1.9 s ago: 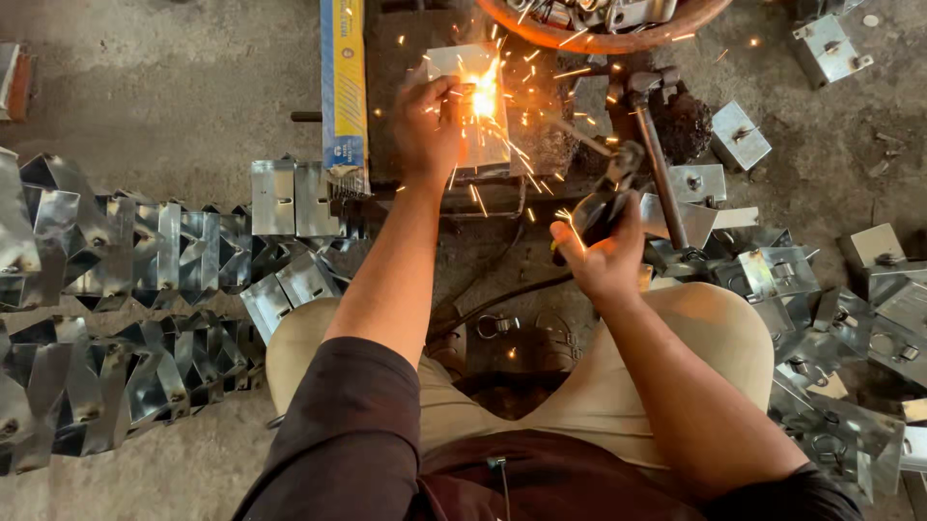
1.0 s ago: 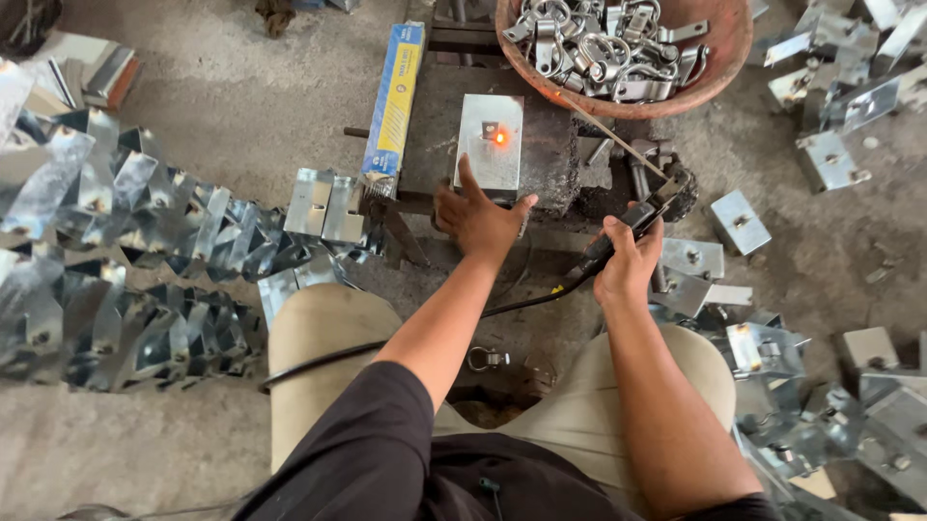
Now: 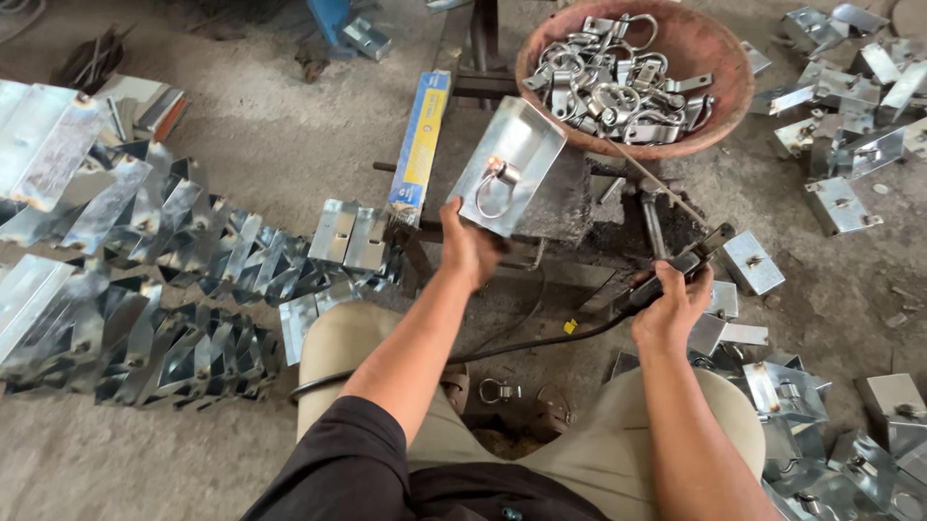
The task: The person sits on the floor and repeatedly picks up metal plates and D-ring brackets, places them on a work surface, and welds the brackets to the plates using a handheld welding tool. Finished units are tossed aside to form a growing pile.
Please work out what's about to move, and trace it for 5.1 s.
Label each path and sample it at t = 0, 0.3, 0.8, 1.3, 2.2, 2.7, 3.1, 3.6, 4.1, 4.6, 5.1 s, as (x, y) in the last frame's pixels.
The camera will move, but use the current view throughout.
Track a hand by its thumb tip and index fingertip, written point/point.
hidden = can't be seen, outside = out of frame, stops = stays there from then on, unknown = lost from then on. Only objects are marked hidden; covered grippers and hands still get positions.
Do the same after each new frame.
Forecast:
black welding electrode holder: (671, 272) (658, 268) (624, 255) (618, 249) (617, 251) (616, 248) (631, 242) (564, 276) (512, 295) (513, 279) (519, 279)
metal plate with D-ring: (505, 168) (518, 192) (506, 192) (514, 189) (514, 188) (514, 188) (515, 187) (514, 196) stops
left hand: (457, 198)/(498, 201) (474, 221)/(481, 153) (457, 223)/(460, 156) (463, 221)/(465, 159) (463, 219)/(466, 158) (464, 219)/(468, 157) (466, 220)/(465, 160) (512, 298)/(506, 275) (523, 358)/(532, 335) (518, 355)/(531, 330) (524, 352)/(533, 324)
right hand: (663, 265)/(687, 252) (646, 259)/(684, 246) (597, 259)/(636, 233) (593, 257)/(628, 233) (596, 255)/(629, 233) (595, 255)/(625, 233) (616, 247)/(643, 231) (549, 292)/(582, 258) (468, 297)/(480, 265) (472, 291)/(483, 256) (482, 289)/(491, 255)

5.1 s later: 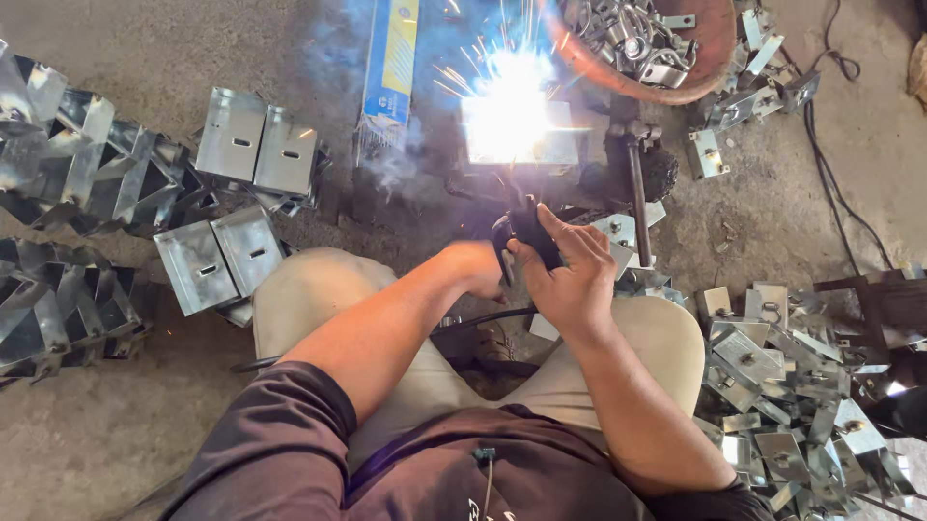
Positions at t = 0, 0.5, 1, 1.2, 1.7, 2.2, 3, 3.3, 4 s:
black welding electrode holder: (526, 232) (529, 230) (527, 228) (559, 226) (743, 320) (647, 398) hidden hidden hidden
slotted metal plate: (249, 247) (249, 247) (249, 247) (249, 247) (249, 247) hidden hidden hidden (272, 243)
left hand: (502, 304)/(504, 274) (504, 302)/(506, 273) (504, 301)/(503, 273) (501, 296)/(508, 260) (502, 214)/(501, 156) (501, 182)/(529, 106) (733, 390)/(773, 377) (519, 211)/(524, 188) (304, 259)/(296, 244)
right hand: (518, 248)/(541, 210) (517, 246)/(544, 208) (517, 244)/(540, 206) (553, 233)/(590, 199) (778, 312)/(742, 306) (651, 396)/(626, 384) (689, 439)/(681, 440) (737, 407)/(728, 412) (695, 266)/(697, 270)

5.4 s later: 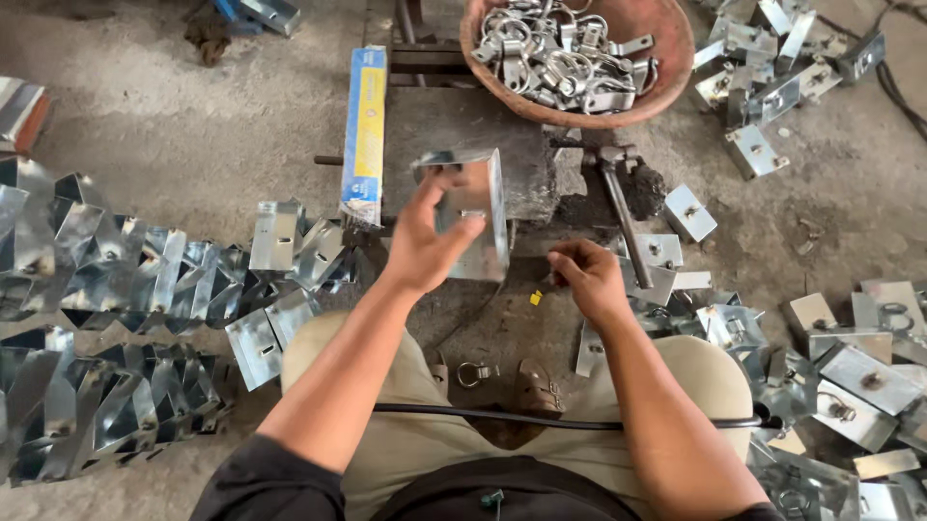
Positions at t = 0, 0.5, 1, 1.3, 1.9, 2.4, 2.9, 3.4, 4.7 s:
slotted metal plate: (466, 214) (485, 224) (480, 228) (480, 228) (480, 228) (480, 228) (480, 228) (480, 228) (450, 157)
steel D-ring bracket: hidden hidden hidden (514, 91) (463, 186) (467, 191) (466, 199) (466, 192) (450, 143)
metal hammer: (621, 210) (621, 210) (621, 210) (621, 210) (617, 193) (621, 190) (815, 233) (521, 236) (615, 217)
left hand: (466, 228)/(461, 195) (491, 252)/(499, 227) (561, 86)/(561, 80) (522, 102)/(508, 93) (467, 158)/(464, 162) (468, 158)/(457, 154) (462, 175)/(456, 162) (456, 171)/(444, 164) (449, 147)/(444, 137)
right hand: (553, 257)/(552, 253) (525, 263)/(531, 244) (539, 257)/(543, 239) (544, 254)/(547, 236) (617, 240)/(636, 220) (606, 238)/(613, 242) (840, 250)/(789, 222) (557, 290)/(564, 276) (756, 365)/(774, 381)

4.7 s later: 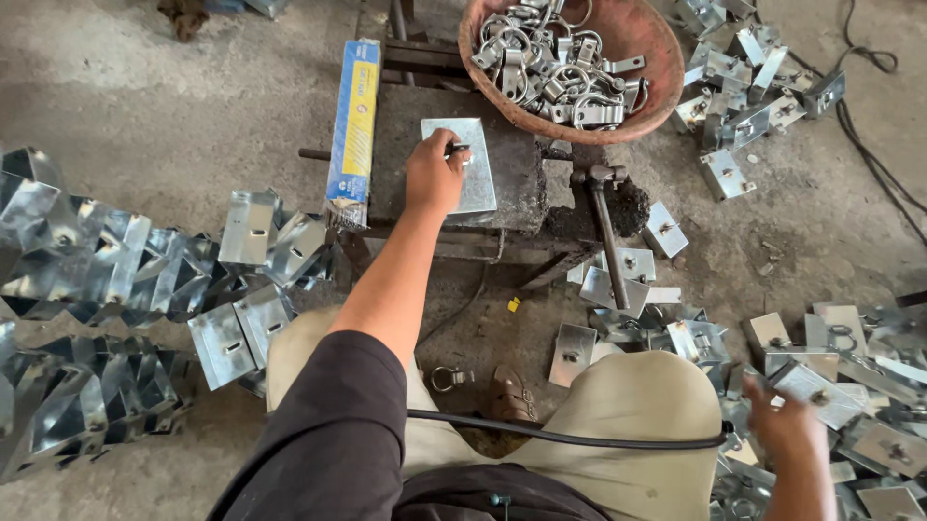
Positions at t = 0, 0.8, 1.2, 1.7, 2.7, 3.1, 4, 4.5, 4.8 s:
black welding electrode holder: hidden (726, 251) (592, 227) (572, 227) (568, 226) (569, 227) (608, 222) (615, 222) (625, 235)
left hand: (460, 155)/(455, 145) (462, 151)/(467, 147) (462, 149)/(465, 147) (462, 146)/(466, 145) (461, 147)/(465, 141) (463, 147)/(468, 142) (464, 143)/(460, 133) (506, 223)/(436, 188) (473, 193)/(419, 176)
right hand: (739, 378)/(754, 395) (757, 255)/(724, 234) (561, 243)/(588, 230) (537, 246)/(572, 223) (535, 249)/(565, 226) (533, 248)/(564, 225) (573, 241)/(606, 219) (591, 235)/(611, 220) (607, 242)/(626, 225)

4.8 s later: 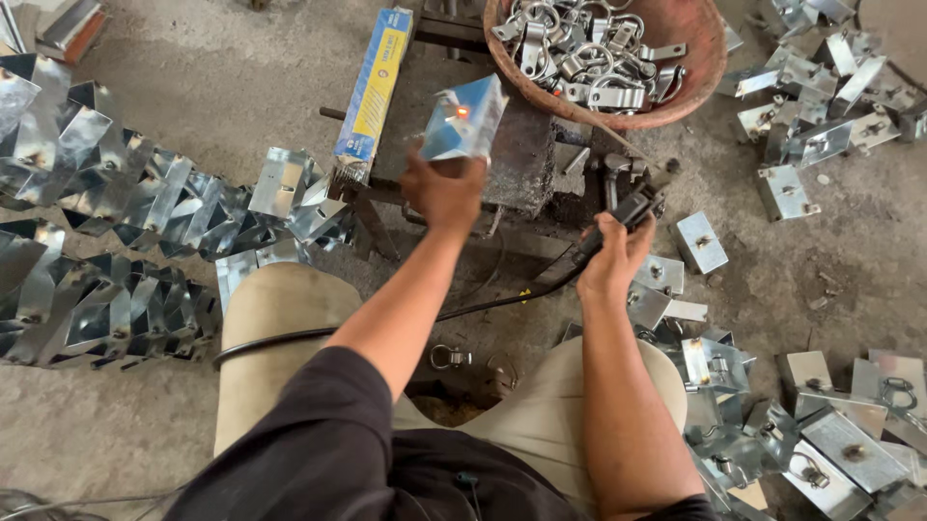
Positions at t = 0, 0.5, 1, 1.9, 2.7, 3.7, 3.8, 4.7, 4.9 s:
black welding electrode holder: (629, 211) (643, 221) (616, 216) (575, 220) (574, 214) (587, 212) (602, 219) (461, 243) (465, 231)
slotted metal plate: (463, 122) (498, 150) (479, 174) (487, 164) (488, 159) (490, 158) (484, 162) stops
steel D-ring bracket: (459, 113) (499, 136) (479, 169) hidden hidden hidden (485, 159) (485, 159) hidden
left hand: (472, 158)/(425, 140) (434, 193)/(509, 203) (424, 211)/(430, 133) (428, 194)/(428, 135) (430, 194)/(429, 131) (436, 191)/(430, 122) (446, 190)/(434, 128) (499, 306)/(511, 290) (497, 306)/(509, 289)
right hand: (608, 217)/(633, 201) (629, 224)/(650, 207) (594, 213)/(615, 199) (552, 222)/(580, 200) (553, 219)/(577, 198) (565, 211)/(586, 199) (585, 203)/(610, 194) (414, 252)/(427, 205) (422, 245)/(434, 199)

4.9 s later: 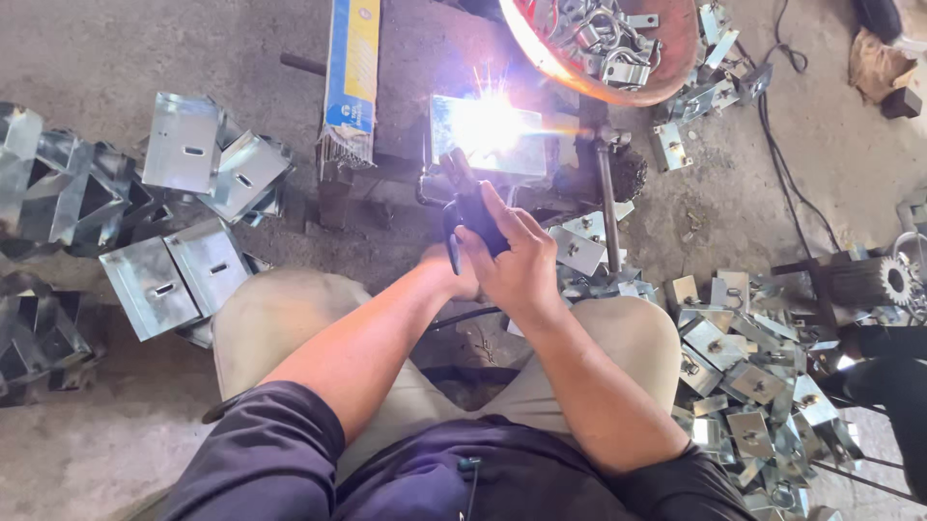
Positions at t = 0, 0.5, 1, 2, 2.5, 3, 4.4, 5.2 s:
black welding electrode holder: (472, 211) (475, 204) (477, 206) (479, 201) (490, 196) (709, 323) hidden hidden
left hand: (481, 287)/(486, 268) (486, 289)/(491, 265) (492, 290)/(495, 266) (493, 290)/(489, 262) (492, 286)/(485, 252) (474, 177)/(471, 103) (629, 328)/(653, 284) (213, 293)/(196, 283)
right hand: (461, 233)/(487, 182) (465, 227)/(486, 177) (466, 230)/(486, 177) (467, 227)/(485, 175) (485, 223)/(507, 173) (749, 307)/(713, 304) (671, 428)/(664, 437) (684, 285)/(678, 284)

